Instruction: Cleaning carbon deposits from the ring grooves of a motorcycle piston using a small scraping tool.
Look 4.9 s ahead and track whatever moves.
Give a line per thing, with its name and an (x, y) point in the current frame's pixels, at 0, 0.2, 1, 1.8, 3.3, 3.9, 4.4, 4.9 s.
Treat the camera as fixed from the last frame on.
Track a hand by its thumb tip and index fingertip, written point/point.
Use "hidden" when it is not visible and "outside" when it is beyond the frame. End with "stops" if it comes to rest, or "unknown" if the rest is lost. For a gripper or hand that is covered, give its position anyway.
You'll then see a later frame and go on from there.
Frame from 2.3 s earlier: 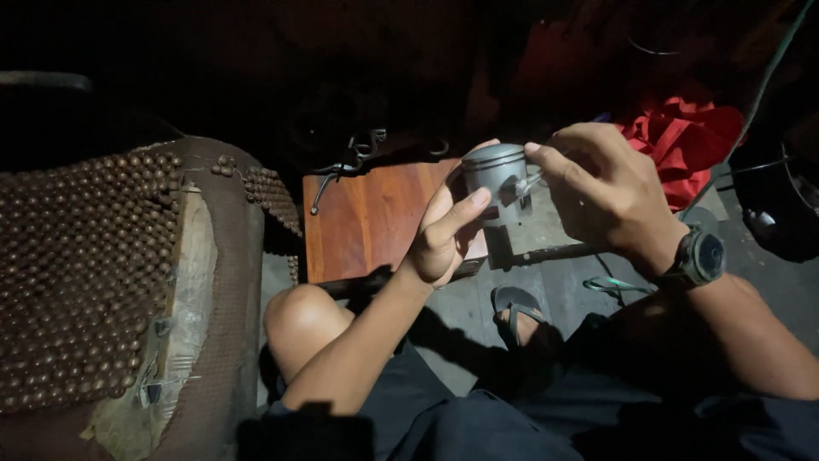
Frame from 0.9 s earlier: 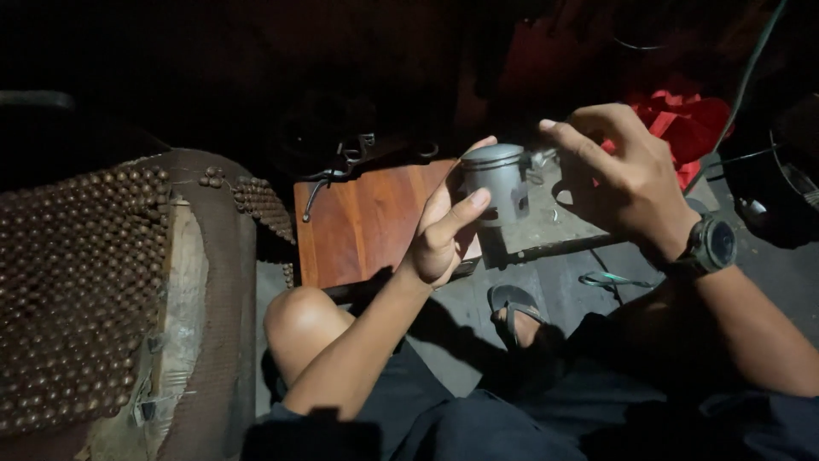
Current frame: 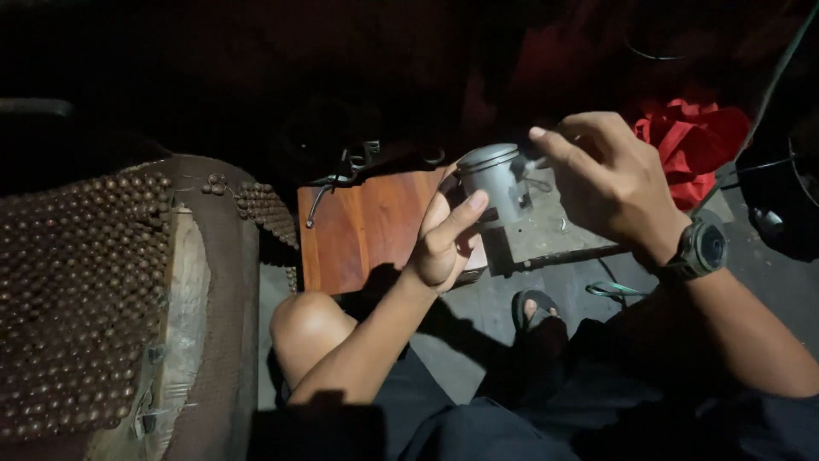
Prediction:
silver motorcycle piston: (494, 183) (489, 178) (481, 162) (489, 178) (473, 154) (479, 151) (485, 171) (488, 180)
small metal scraping tool: (536, 165) (519, 172) (518, 143) (533, 158) (512, 139) (518, 145) (526, 155) (531, 160)
left hand: (482, 195)/(493, 163) (473, 188)/(484, 162) (469, 173)/(466, 133) (473, 191)/(478, 163) (462, 158)/(460, 124) (465, 161)/(472, 133) (471, 181)/(481, 156) (474, 191)/(480, 160)
right hand: (563, 149)/(538, 130) (545, 154)/(524, 136) (541, 137)/(516, 122) (559, 143)/(531, 123) (535, 124)/(513, 112) (541, 127)/(515, 110) (552, 138)/(524, 114) (559, 145)/(531, 120)

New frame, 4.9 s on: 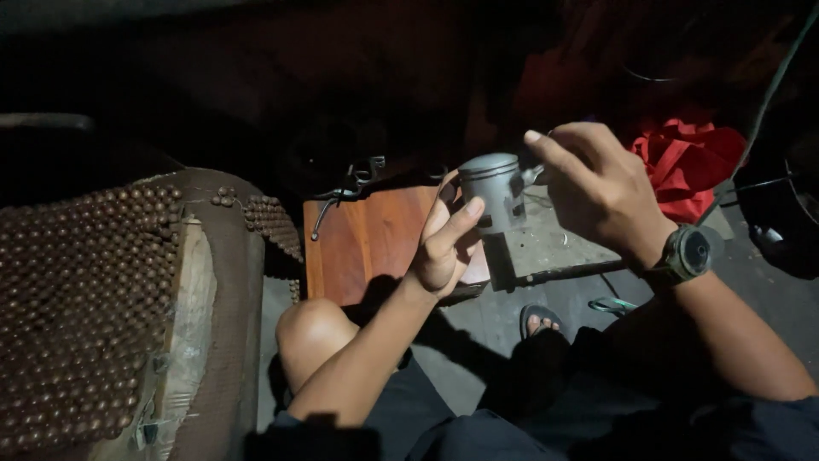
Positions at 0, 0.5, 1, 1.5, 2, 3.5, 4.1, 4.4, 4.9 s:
silver motorcycle piston: (493, 192) (496, 187) (493, 180) (493, 171) (498, 171) (504, 193) (503, 186) (500, 184) (496, 177)
left hand: (479, 203)/(485, 173) (482, 197)/(489, 175) (480, 190)/(487, 165) (479, 178)/(487, 153) (484, 177)/(492, 153) (488, 201)/(495, 178) (488, 194)/(497, 171) (485, 192)/(494, 172) (483, 185)/(496, 164)
right hand: (561, 159)/(533, 135) (558, 160)/(531, 139) (572, 146)/(535, 124) (564, 150)/(533, 125) (569, 149)/(546, 123) (578, 165)/(549, 143) (577, 156)/(550, 135) (572, 154)/(548, 130) (565, 146)/(537, 122)

